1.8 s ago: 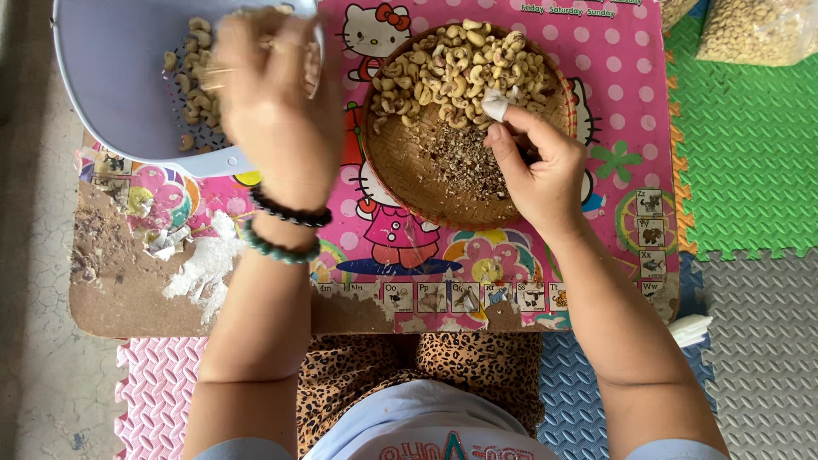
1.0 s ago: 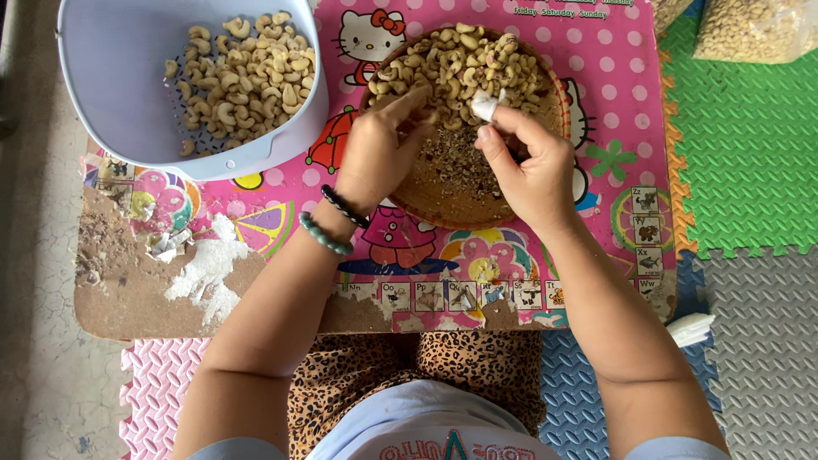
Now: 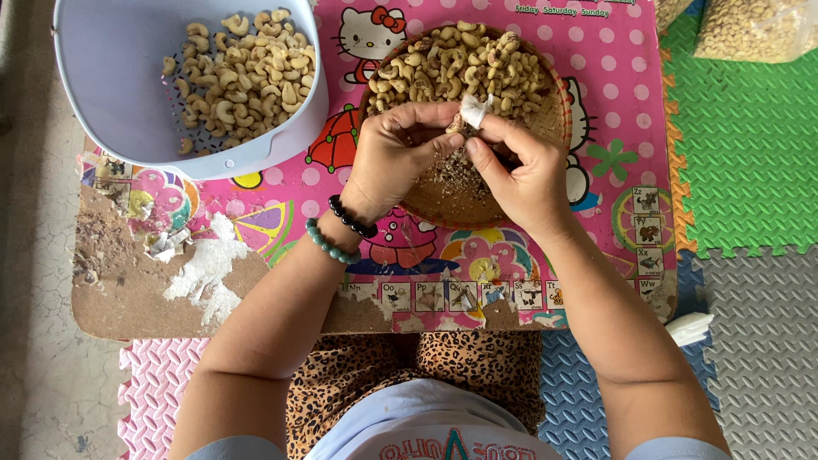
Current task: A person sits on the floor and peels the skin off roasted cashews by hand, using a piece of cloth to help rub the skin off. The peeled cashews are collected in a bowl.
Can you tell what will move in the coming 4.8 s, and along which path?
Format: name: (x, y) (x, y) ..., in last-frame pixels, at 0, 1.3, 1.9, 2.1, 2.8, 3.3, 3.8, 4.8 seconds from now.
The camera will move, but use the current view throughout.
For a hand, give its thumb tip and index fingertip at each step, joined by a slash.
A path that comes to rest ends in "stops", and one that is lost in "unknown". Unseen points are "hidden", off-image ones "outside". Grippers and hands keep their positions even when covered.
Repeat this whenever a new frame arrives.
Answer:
right hand: (466, 135)/(465, 111) (476, 133)/(474, 126) (469, 138)/(469, 121) (475, 136)/(473, 125) (471, 140)/(470, 118) (480, 134)/(471, 121) (481, 132)/(473, 118) (476, 127)/(476, 109)

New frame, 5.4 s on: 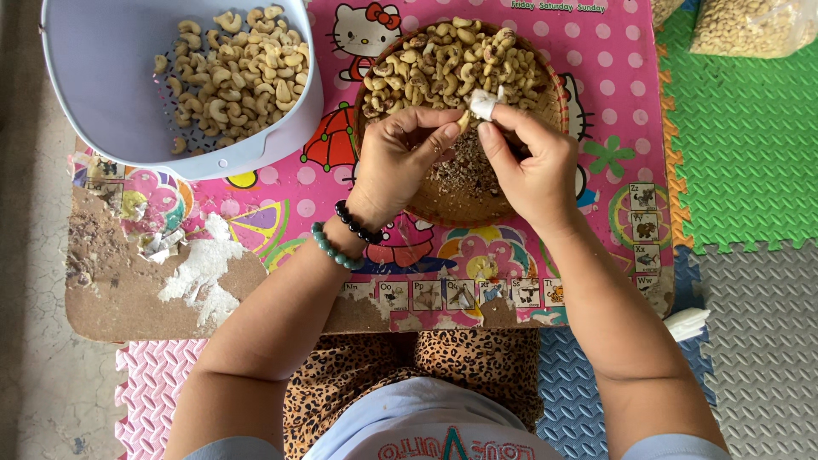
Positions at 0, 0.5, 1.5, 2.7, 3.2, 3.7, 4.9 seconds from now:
left hand: (461, 126)/(460, 115) (456, 127)/(458, 118) (450, 123)/(460, 98) (457, 121)/(458, 104) (457, 121)/(460, 101) (464, 122)/(465, 104) (464, 124)/(464, 107)
right hand: (487, 116)/(480, 104) (481, 118)/(478, 108) (483, 118)/(477, 101) (474, 122)/(471, 112) stops

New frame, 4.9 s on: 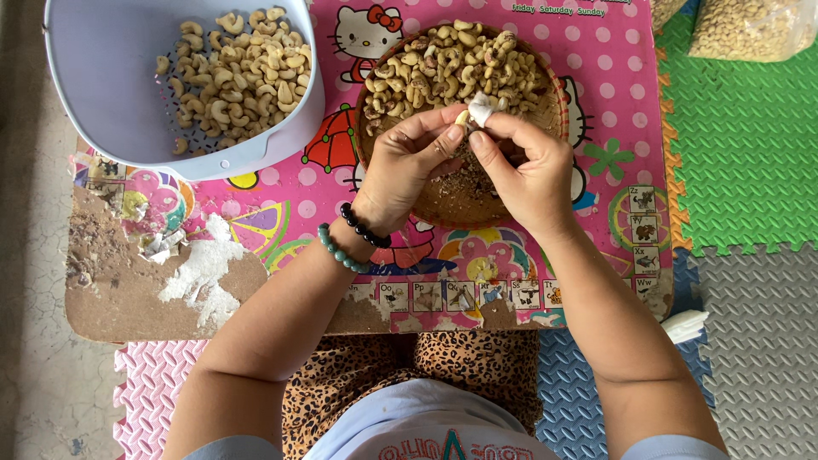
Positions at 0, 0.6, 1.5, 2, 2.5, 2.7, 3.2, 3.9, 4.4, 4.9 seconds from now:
right hand: (476, 128)/(477, 113) (477, 127)/(478, 112) (484, 118)/(479, 113) (472, 125)/(473, 103) (469, 133)/(472, 111) (476, 128)/(477, 110) (487, 121)/(479, 106) (473, 134)/(474, 113) (489, 118)/(482, 103) (488, 117)/(482, 104)

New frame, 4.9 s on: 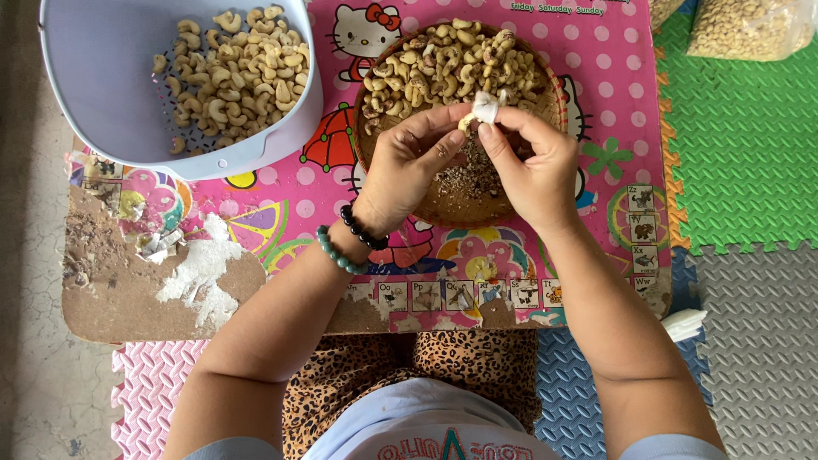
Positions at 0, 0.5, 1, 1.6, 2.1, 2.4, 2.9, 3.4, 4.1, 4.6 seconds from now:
cashew nut: (467, 121) (460, 119) (457, 117) (453, 111) (452, 112) (455, 115) (454, 114) (456, 115) stops
small white cloth: (486, 107) (482, 105) (473, 116) (472, 113) (466, 116) (474, 115) (473, 114) (474, 116) (485, 107) (480, 107)
left hand: (464, 133)/(469, 107) (450, 118)/(465, 105) (455, 119)/(460, 109) (445, 117)/(447, 105) (443, 116)/(450, 100) (459, 132)/(455, 97) (457, 128)/(453, 96) (461, 132)/(455, 98) (466, 129)/(463, 98) (461, 136)/(459, 105)
right hand: (488, 117)/(482, 104) (477, 126)/(474, 109) (468, 130)/(464, 119) (468, 126)/(463, 113) (464, 130)/(461, 117) (471, 131)/(468, 117) (470, 130)/(468, 115) (470, 132)/(470, 118) (485, 127)/(478, 111) (479, 131)/(477, 108)

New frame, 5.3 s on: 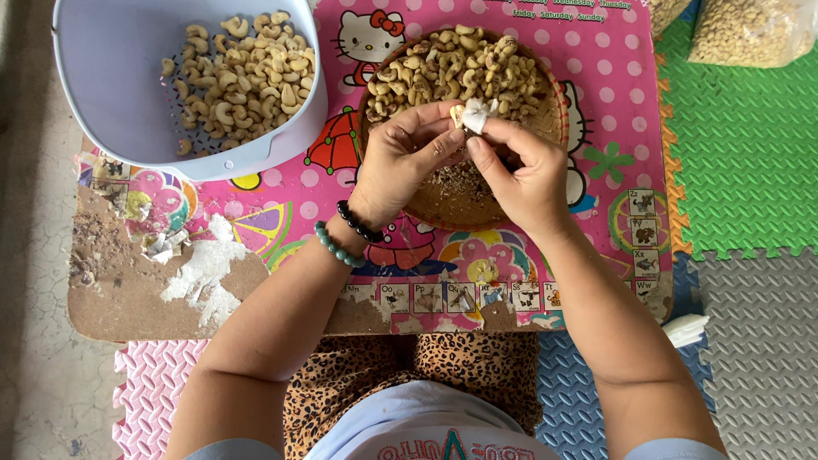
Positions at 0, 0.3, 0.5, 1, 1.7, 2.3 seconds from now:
right hand: (472, 132)/(469, 118) (488, 126)/(479, 113) (478, 129)/(477, 109) (470, 139)/(474, 120) (472, 140)/(473, 118) (482, 127)/(479, 109)

